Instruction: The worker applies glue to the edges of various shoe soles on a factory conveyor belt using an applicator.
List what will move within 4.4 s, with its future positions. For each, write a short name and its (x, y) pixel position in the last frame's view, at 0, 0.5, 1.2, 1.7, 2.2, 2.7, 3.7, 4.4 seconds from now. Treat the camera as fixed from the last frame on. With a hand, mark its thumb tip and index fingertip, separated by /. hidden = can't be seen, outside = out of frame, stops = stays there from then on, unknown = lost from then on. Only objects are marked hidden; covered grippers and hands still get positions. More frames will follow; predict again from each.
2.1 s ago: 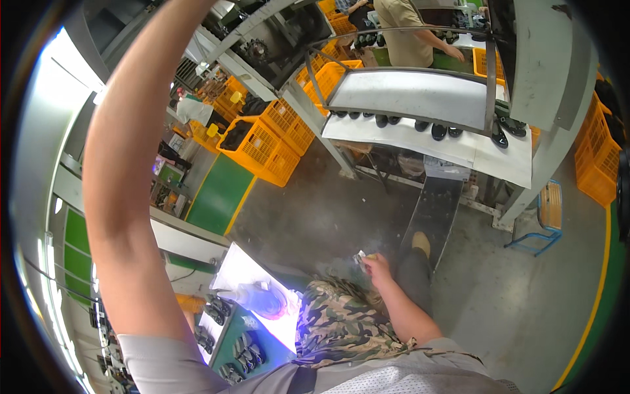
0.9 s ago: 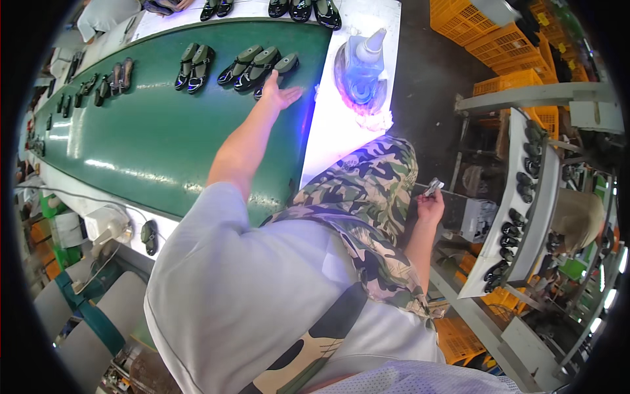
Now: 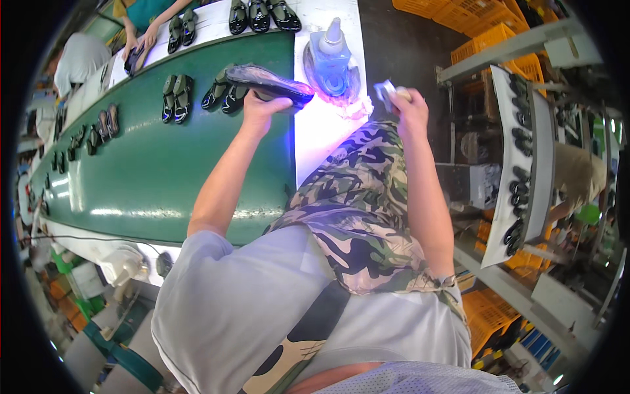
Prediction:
small wooden-handled glue brush: (392, 94) (358, 66) (365, 86) (372, 85) (381, 86) (366, 95) (363, 127) (402, 120)
glossy black shoe on a last: (268, 85) (337, 120) (346, 104) (345, 110) (348, 123) (346, 132) (329, 114) (380, 105)
left hand: (282, 99)/(275, 82) (310, 101)/(319, 84) (312, 88)/(325, 70) (312, 123)/(320, 98) (311, 146)/(324, 116) (321, 137)/(334, 119) (304, 98)/(316, 97) (335, 96)/(340, 70)
right hand: (391, 95)/(396, 93) (355, 69)/(362, 66) (361, 87)/(368, 84) (367, 88)/(375, 85) (375, 87)/(385, 86) (362, 99)/(373, 98) (360, 132)/(371, 127) (397, 120)/(402, 119)

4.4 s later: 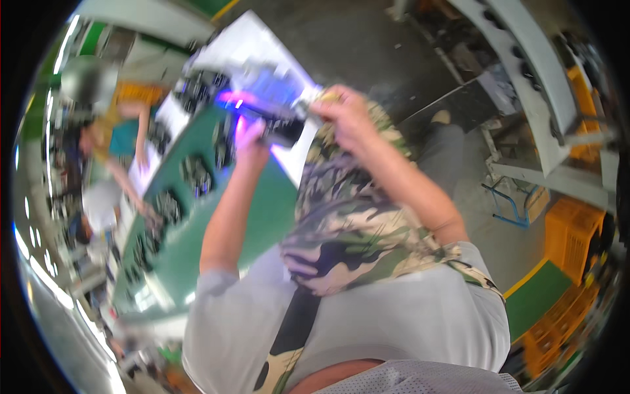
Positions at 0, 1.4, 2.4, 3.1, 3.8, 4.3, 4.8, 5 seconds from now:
small wooden-handled glue brush: (317, 101) (409, 110) (412, 106) (292, 95) (282, 100) (294, 86) (251, 92) (251, 96)
glossy black shoe on a last: (266, 118) (513, 15) hidden hidden hidden hidden hidden hidden
glossy black shoe on a last: hidden hidden (235, 136) (240, 197) (255, 212) (201, 163) (214, 171) (217, 172)
left hand: (256, 127)/(252, 102) (507, 4)/outside (252, 131)/(234, 123) (244, 194)/(242, 183) (267, 215)/(255, 216) (237, 156)/(220, 146) (233, 145)/(218, 136) (237, 143)/(221, 133)
right hand: (310, 106)/(318, 101) (407, 107)/(410, 111) (415, 101)/(413, 100) (299, 93)/(301, 90) (280, 99)/(280, 98) (294, 86)/(299, 82) (251, 97)/(256, 87) (250, 102)/(254, 91)

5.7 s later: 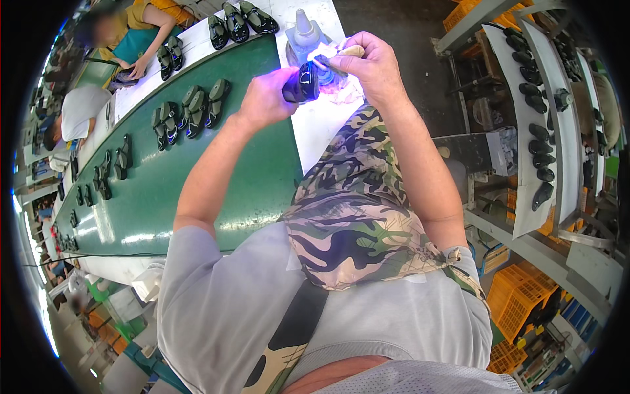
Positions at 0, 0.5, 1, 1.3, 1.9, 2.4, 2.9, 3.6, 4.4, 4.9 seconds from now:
small wooden-handled glue brush: (338, 55) (335, 54) (328, 68) (325, 80) (327, 95) (336, 102) (343, 98) (418, 92) (442, 130) (441, 141)
glossy black shoe on a last: (302, 84) (301, 104) (299, 108) (295, 105) (293, 101) (298, 103) (297, 108) (357, 74) (586, 111) hidden
left hand: (298, 96)/(300, 70) (297, 128)/(299, 104) (297, 113)/(307, 105) (292, 102)/(305, 100) (290, 89)/(300, 93) (293, 88)/(307, 92) (284, 92)/(308, 96) (347, 54)/(370, 65) (599, 135)/(604, 116) (328, 73)/(324, 63)
right hand: (333, 60)/(341, 53) (330, 59)/(341, 55) (325, 73)/(334, 69) (319, 85)/(330, 79) (323, 103)/(333, 96) (334, 107)/(348, 102) (341, 104)/(353, 99) (414, 94)/(421, 96) (440, 129)/(442, 132) (445, 138)/(445, 140)

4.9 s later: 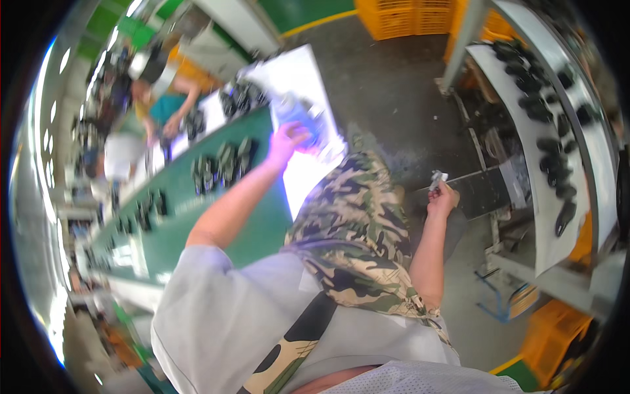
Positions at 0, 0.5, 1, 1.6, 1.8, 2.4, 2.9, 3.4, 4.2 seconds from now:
small wooden-handled glue brush: (437, 182) (426, 159) (426, 162) (327, 113) (295, 117) (290, 130) (294, 125) (295, 125) (299, 153)
glossy black shoe on a last: (244, 158) (244, 158) (239, 160) (208, 158) (212, 166) (225, 161) (253, 153) (244, 161) (253, 159)
left hand: (304, 137)/(302, 127) (246, 154)/(263, 164) (259, 152)/(263, 154) (266, 160)/(254, 141) (267, 154)/(257, 138) (273, 148)/(265, 132) (284, 169)/(284, 146) (276, 181)/(290, 157) (275, 153)/(287, 149)
right hand: (440, 178)/(441, 181) (430, 157)/(430, 157) (427, 160)/(431, 161) (324, 119)/(330, 114) (295, 122)/(301, 115) (287, 134)/(293, 128) (291, 131)/(298, 124) (295, 129)/(302, 124) (299, 157)/(306, 151)

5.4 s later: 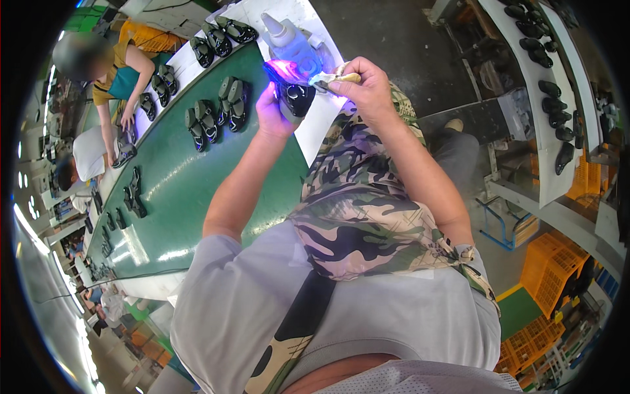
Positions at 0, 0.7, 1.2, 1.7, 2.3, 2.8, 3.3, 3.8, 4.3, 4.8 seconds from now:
small wooden-handled glue brush: (336, 80) (435, 96) (440, 111) (440, 108) (438, 120) (439, 106) (397, 67) (326, 42) (325, 58) (326, 62)
glossy black shoe on a last: (292, 91) (365, 19) hidden hidden hidden hidden hidden hidden hidden hidden
glossy black shoe on a last: (237, 103) (237, 103) (237, 103) (237, 103) (237, 103) (256, 93) (239, 91) (284, 106) (294, 102) (305, 89)
left hand: (267, 80)/(293, 70) (363, 20)/(367, 5) unknown
right hand: (332, 85)/(344, 80) (436, 94)/(439, 99) (439, 108)/(440, 111) (440, 109)/(442, 112) (442, 116)/(442, 118) (442, 102)/(443, 102) (395, 66)/(401, 64) (319, 49)/(327, 42) (320, 62)/(328, 54) (321, 67)/(333, 61)

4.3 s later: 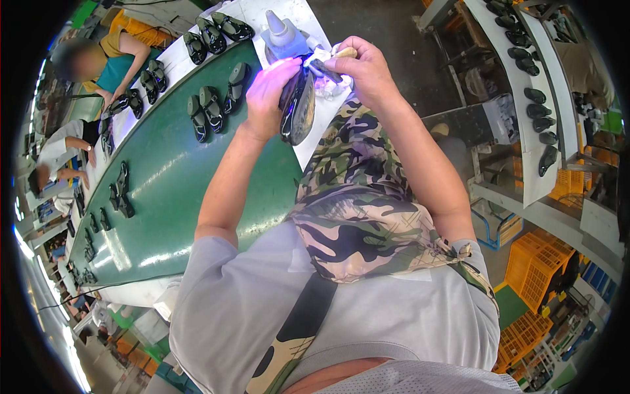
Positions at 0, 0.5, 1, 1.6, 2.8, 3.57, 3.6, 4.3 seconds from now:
small wooden-handled glue brush: (333, 60) (336, 63) (348, 57) (341, 66) (342, 96) (359, 99) (359, 99) (373, 88)
glossy black shoe on a last: (297, 101) (307, 90) (314, 98) (312, 109) (312, 106) (310, 107) (310, 107) (317, 91)
left hand: (300, 86)/(297, 66) (303, 94)/(304, 66) (310, 127)/(308, 98) (311, 132)/(320, 104) (307, 93)/(318, 97) (300, 89)/(316, 92) (298, 88)/(316, 92) (302, 78)/(313, 70)
right hand: (328, 63)/(336, 56) (331, 68)/(342, 63) (342, 60)/(353, 55) (340, 68)/(351, 65) (342, 102)/(351, 95) (357, 107)/(371, 103) (358, 106)/(371, 102) (368, 88)/(376, 86)

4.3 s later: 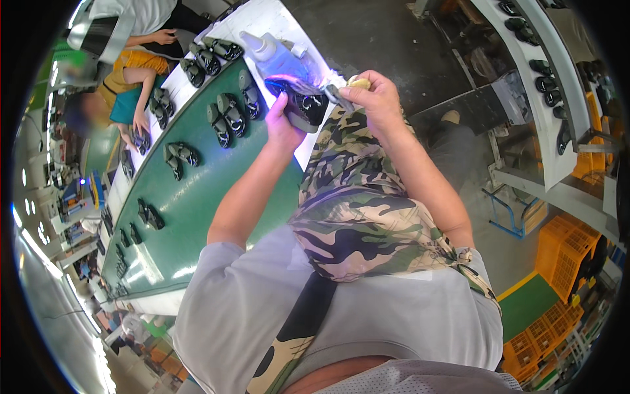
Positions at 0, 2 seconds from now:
small wooden-handled glue brush: (348, 90) (431, 109)
right hand: (342, 92)/(351, 87) (433, 111)/(436, 111)

